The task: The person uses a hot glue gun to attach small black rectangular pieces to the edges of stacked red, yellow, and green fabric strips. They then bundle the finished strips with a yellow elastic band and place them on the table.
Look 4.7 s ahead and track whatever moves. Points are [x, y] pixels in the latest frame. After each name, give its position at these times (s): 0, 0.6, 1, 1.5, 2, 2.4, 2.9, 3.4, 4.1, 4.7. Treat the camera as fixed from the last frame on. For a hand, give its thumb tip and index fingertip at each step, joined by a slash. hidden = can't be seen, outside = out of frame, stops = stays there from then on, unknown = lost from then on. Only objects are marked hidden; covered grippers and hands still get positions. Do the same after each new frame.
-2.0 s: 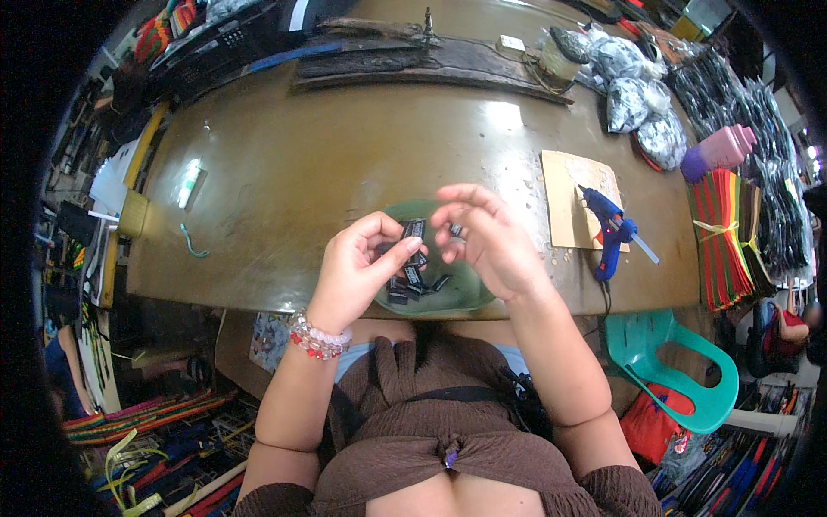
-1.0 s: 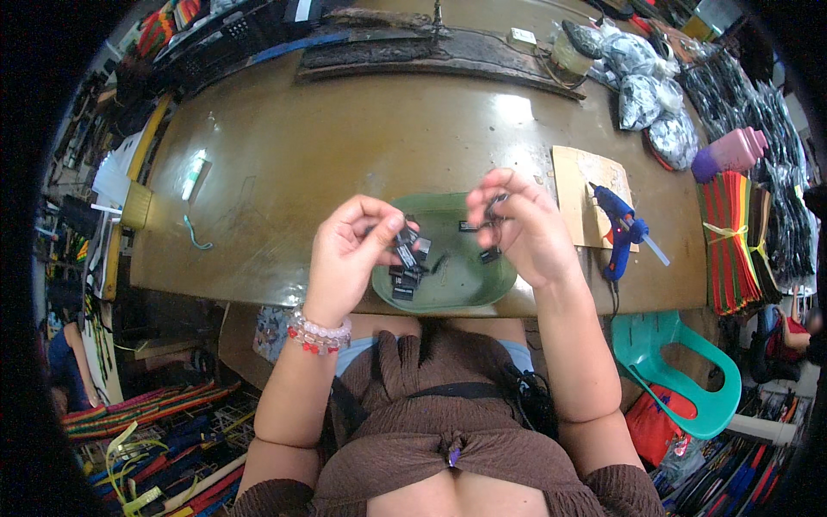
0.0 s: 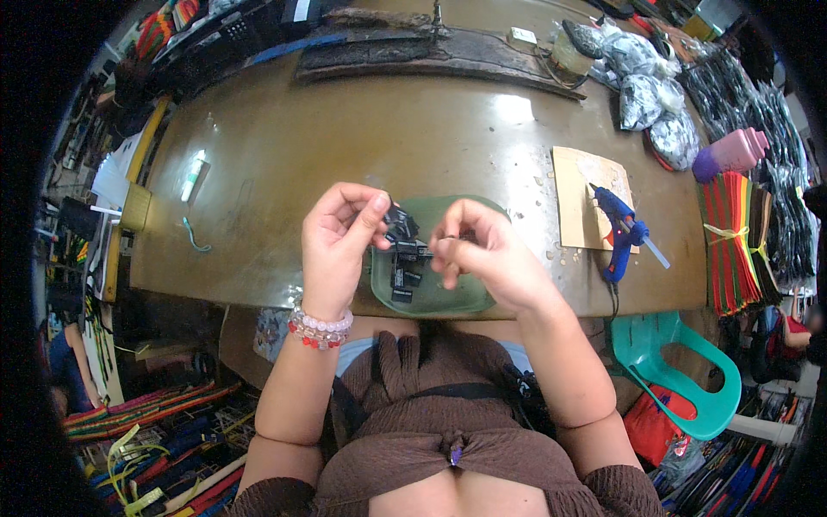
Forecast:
bunch of small black labels: [401, 226] [413, 248] [414, 249] [418, 251] [422, 246] [424, 232] [406, 236] [392, 242] [403, 262] [403, 249]
left hand: [385, 199]/[383, 200] [407, 219]/[405, 218] [347, 191]/[386, 181] [407, 249]/[413, 225] [400, 251]/[406, 237] [412, 230]/[420, 207] [416, 234]/[418, 213] [387, 235]/[398, 219] [400, 236]/[410, 241] [390, 232]/[404, 224]
right hand: [429, 247]/[442, 247] [445, 217]/[450, 217] [454, 214]/[451, 200] [472, 233]/[480, 222] [442, 249]/[449, 240] [450, 227]/[452, 219] [432, 233]/[442, 232] [453, 221]/[465, 206] [427, 227]/[437, 227] [427, 236]/[434, 226]

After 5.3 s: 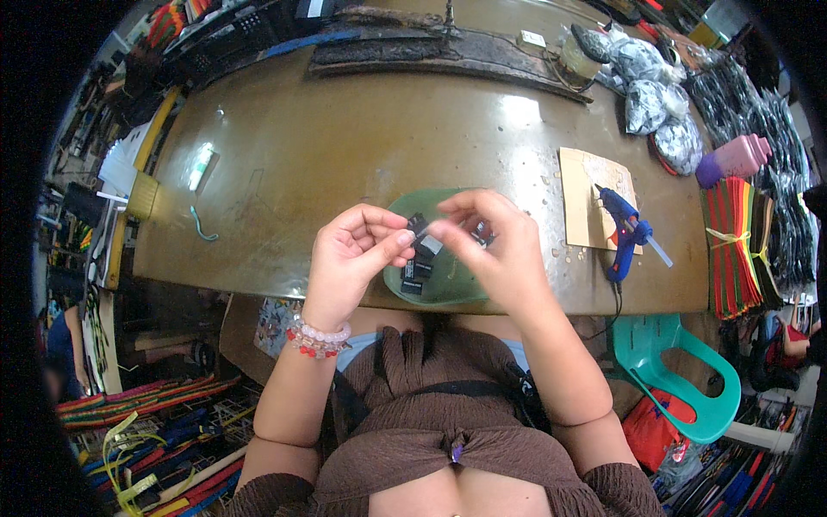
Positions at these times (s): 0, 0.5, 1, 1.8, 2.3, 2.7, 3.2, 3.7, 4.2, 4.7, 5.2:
small black rectangular label: hidden hidden hidden [440, 212] [440, 228] [443, 227] [471, 212] hidden hidden hidden hidden
bunch of small black labels: hidden hidden [416, 267] [416, 267] [416, 267] [416, 267] [416, 267] [436, 221] [432, 231] [433, 234] [420, 230]
left hand: [402, 235]/[403, 220] [401, 230]/[397, 215] [428, 227]/[437, 216] [428, 206]/[430, 199] [443, 238]/[447, 214] [431, 223]/[435, 206] [416, 228]/[415, 210] [412, 229]/[409, 217] [430, 219]/[431, 214] [425, 216]/[429, 221] [411, 216]/[413, 219]
right hand: [442, 226]/[453, 214] [439, 231]/[436, 221] [512, 212]/[504, 196] [442, 223]/[445, 202] [464, 216]/[466, 201] [450, 234]/[458, 221] [482, 216]/[485, 202] [437, 230]/[437, 212] [445, 212]/[448, 203] [447, 213]/[447, 208] [468, 245]/[459, 236]

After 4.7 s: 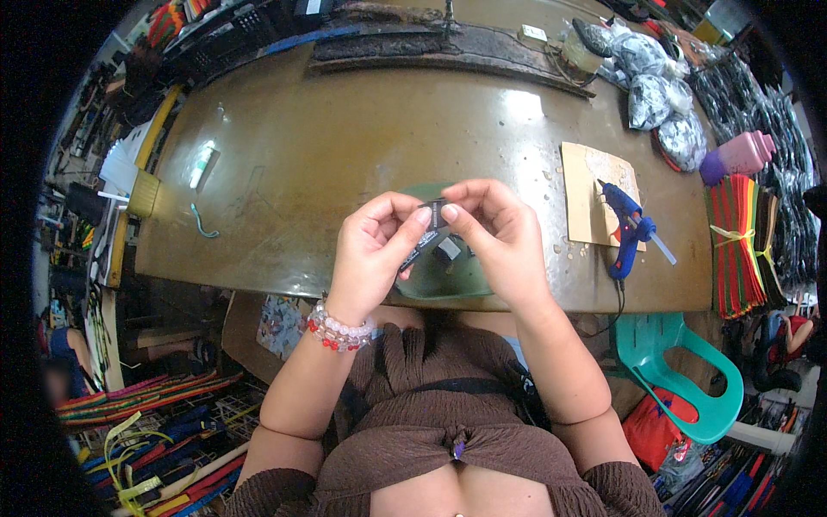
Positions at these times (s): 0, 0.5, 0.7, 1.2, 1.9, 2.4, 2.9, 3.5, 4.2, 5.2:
bunch of small black labels: [428, 229] [416, 226] [420, 228] [410, 226] [412, 232] [412, 238] [456, 236] hidden hidden hidden
small black rectangular label: hidden hidden [433, 210] [451, 207] [470, 209] hidden hidden hidden hidden hidden
small black printed labels: hidden hidden hidden hidden hidden hidden hidden [416, 272] [416, 272] [453, 225]
left hand: [423, 212]/[427, 216] [409, 212]/[412, 214] [417, 216]/[419, 219] [413, 209]/[417, 212] [420, 221]/[420, 223] [441, 236]/[431, 209] [457, 206]/[451, 177] [440, 206]/[441, 195] [445, 207]/[451, 194] [442, 221]/[438, 214]
right hand: [446, 208]/[446, 203] [468, 241]/[459, 232] [444, 223]/[450, 203] [456, 204]/[457, 200] [474, 215]/[486, 199] [456, 220]/[466, 219] [458, 221]/[461, 212] [504, 192]/[505, 190] [524, 202]/[524, 191] [458, 242]/[464, 212]

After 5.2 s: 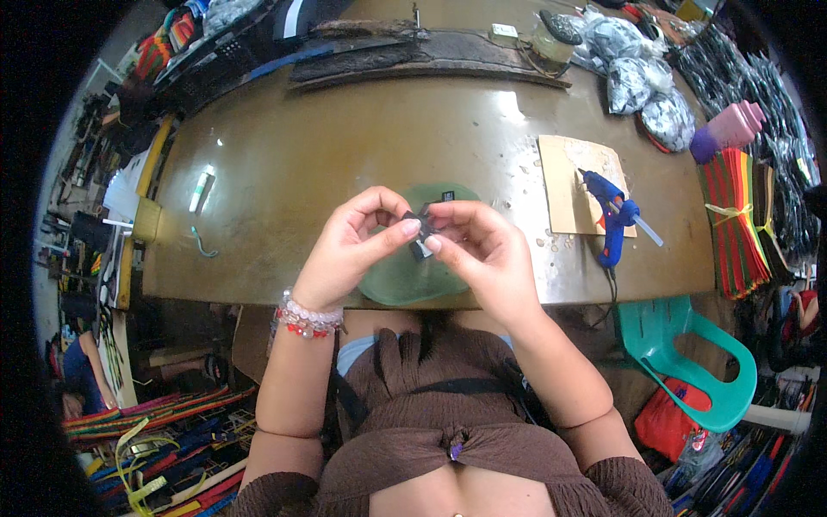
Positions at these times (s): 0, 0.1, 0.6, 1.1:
small black printed labels: [420, 226] [416, 226] [447, 217] hidden
left hand: [412, 224]/[410, 218] [408, 223]/[408, 218] [435, 217]/[435, 201] [381, 238]/[388, 225]
right hand: [431, 243]/[436, 213] [427, 235]/[432, 218] [462, 221]/[463, 214] [484, 217]/[486, 205]

